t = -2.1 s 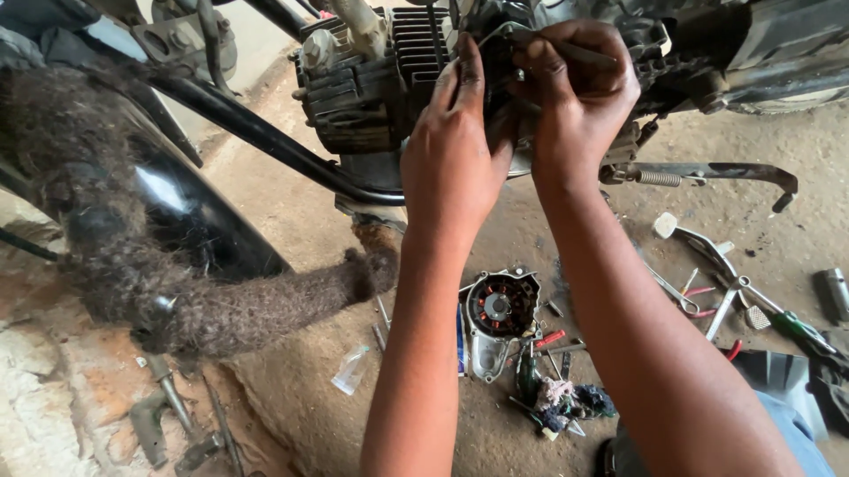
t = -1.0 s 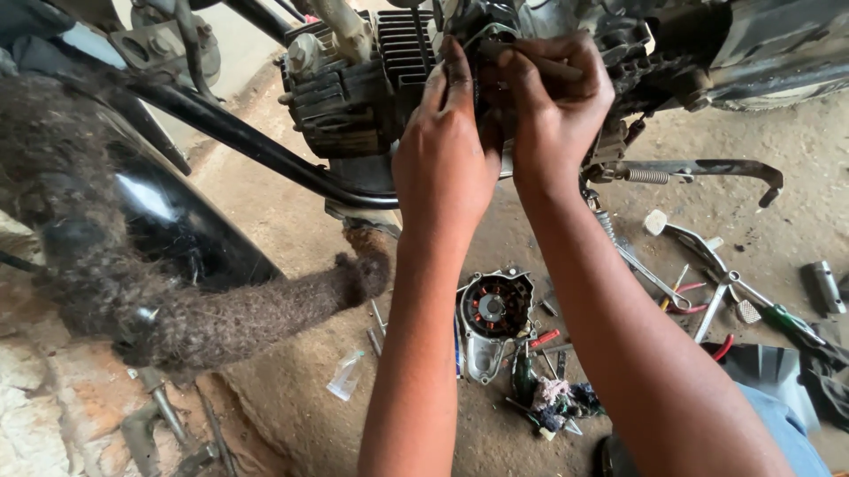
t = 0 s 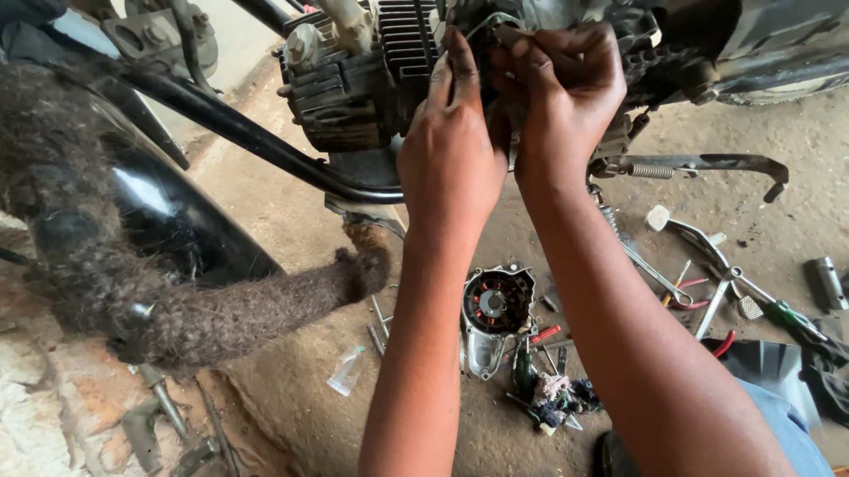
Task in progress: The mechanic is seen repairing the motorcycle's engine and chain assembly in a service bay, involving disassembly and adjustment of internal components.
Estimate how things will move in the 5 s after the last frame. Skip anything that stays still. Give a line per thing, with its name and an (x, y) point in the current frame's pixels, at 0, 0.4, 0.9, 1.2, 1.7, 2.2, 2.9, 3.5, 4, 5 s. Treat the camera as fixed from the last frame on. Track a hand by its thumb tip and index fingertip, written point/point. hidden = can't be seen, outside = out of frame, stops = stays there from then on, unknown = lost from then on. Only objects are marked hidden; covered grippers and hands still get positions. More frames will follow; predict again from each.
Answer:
flat metal scraper blade: (537, 50) (510, 48) (492, 42) (494, 44) (490, 37) (490, 40) (491, 40) hidden hidden (520, 29)
left hand: (490, 136)/(450, 29) (489, 131)/(447, 26) (487, 116)/(444, 25) (482, 131)/(444, 22) (485, 133)/(448, 23) (491, 133)/(449, 21) (487, 127)/(453, 15) (502, 133)/(450, 17) stops
right hand: (530, 38)/(555, 43) (521, 50)/(545, 56) (504, 53)/(510, 39) (506, 52)/(513, 41) (500, 51)/(507, 42) (513, 51)/(519, 40) (508, 49)/(516, 40) (536, 30)/(543, 25) (530, 32)/(539, 27) (536, 36)/(542, 37)

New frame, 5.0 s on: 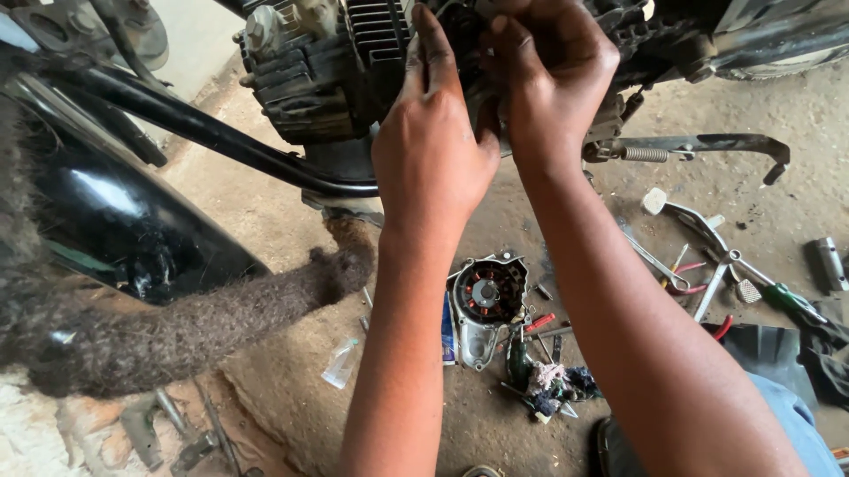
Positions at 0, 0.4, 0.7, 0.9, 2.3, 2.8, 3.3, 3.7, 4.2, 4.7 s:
left hand: (481, 124)/(412, 6) (482, 121)/(415, 5) (492, 121)/(418, 1) (494, 125)/(420, 6) (492, 124)/(424, 8) (491, 119)/(422, 2) (484, 121)/(419, 1) (474, 116)/(426, 5) (462, 113)/(426, 7) (456, 116)/(424, 1)
right hand: (509, 17)/(515, 18) (513, 18)/(520, 19) (517, 14)/(524, 15) (513, 14)/(521, 12) (511, 20)/(520, 20) (502, 18)/(514, 17) (501, 17)/(508, 17) (494, 21)/(501, 19) (489, 19)/(501, 14) (481, 16)/(498, 5)

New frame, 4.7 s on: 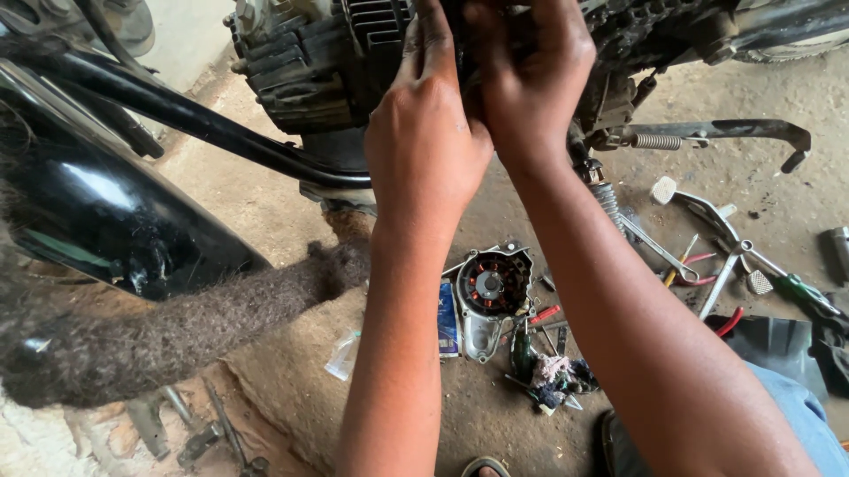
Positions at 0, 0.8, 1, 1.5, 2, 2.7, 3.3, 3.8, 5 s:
left hand: (454, 110)/outside (460, 109)/outside (466, 107)/outside (467, 112)/outside (473, 111)/outside (471, 119)/outside (455, 108)/outside (447, 89)/outside (447, 83)/outside
right hand: (479, 4)/outside (492, 10)/outside outside outside outside outside (475, 12)/outside (465, 19)/(470, 10) (464, 26)/(470, 20)

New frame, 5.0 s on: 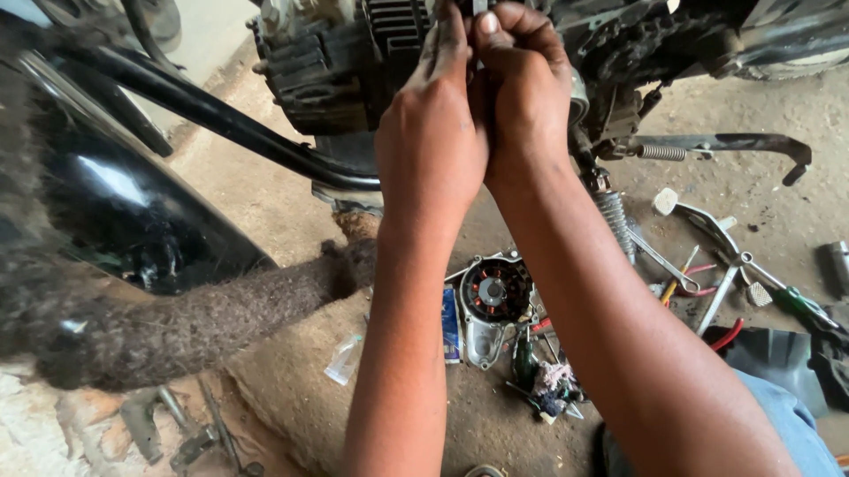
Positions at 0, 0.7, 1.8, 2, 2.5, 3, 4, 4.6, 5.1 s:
flat metal scraper blade: (480, 8) (473, 9) (501, 41) (491, 50) hidden hidden hidden hidden hidden
left hand: (469, 80)/outside (460, 76)/(441, 12) (445, 92)/(450, 14) (449, 98)/(458, 42) (453, 97)/(461, 47) (459, 112)/(463, 66) (486, 108)/(482, 45) (503, 120)/(474, 35) (502, 119)/(464, 34)
right hand: (488, 27)/(493, 21) (469, 32)/(467, 18) (537, 42)/(531, 8) (517, 53)/(501, 33) (493, 53)/(489, 33) (502, 55)/(492, 35) (515, 45)/(501, 37) (522, 51)/(494, 40) (514, 53)/(490, 45)

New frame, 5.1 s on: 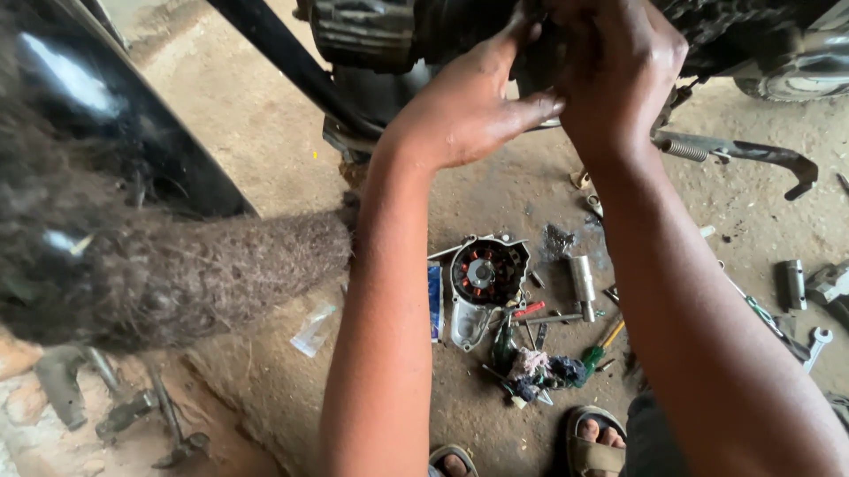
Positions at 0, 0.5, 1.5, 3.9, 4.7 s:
flat metal scraper blade: hidden hidden hidden (663, 155) (664, 40)
left hand: (558, 106)/(530, 6) (554, 103)/outside (507, 100)/(524, 12) (34, 73)/(44, 83) (79, 319)/(26, 310)
right hand: (595, 35)/(576, 20) (592, 40)/(572, 23) (570, 35)/(563, 19) (696, 144)/(698, 128) (668, 49)/(669, 47)

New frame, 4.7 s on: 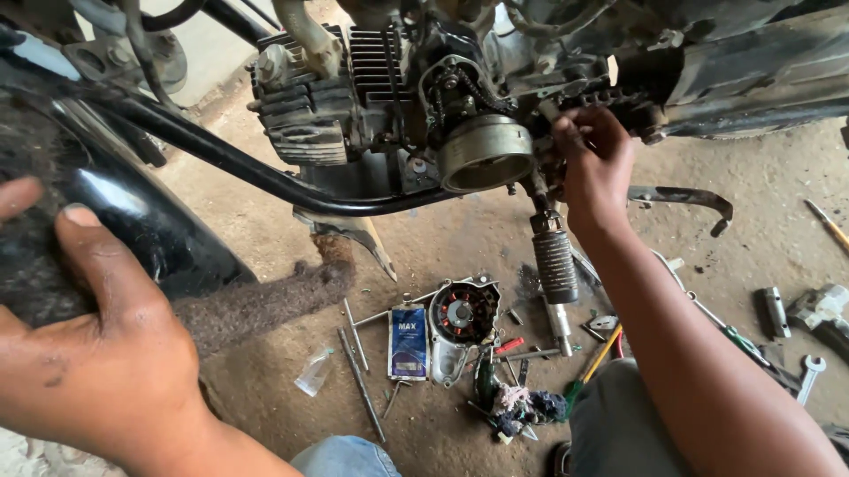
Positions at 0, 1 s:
flat metal scraper blade: (552, 114) (544, 96)
left hand: (117, 375)/(83, 371) (69, 268)/(55, 232)

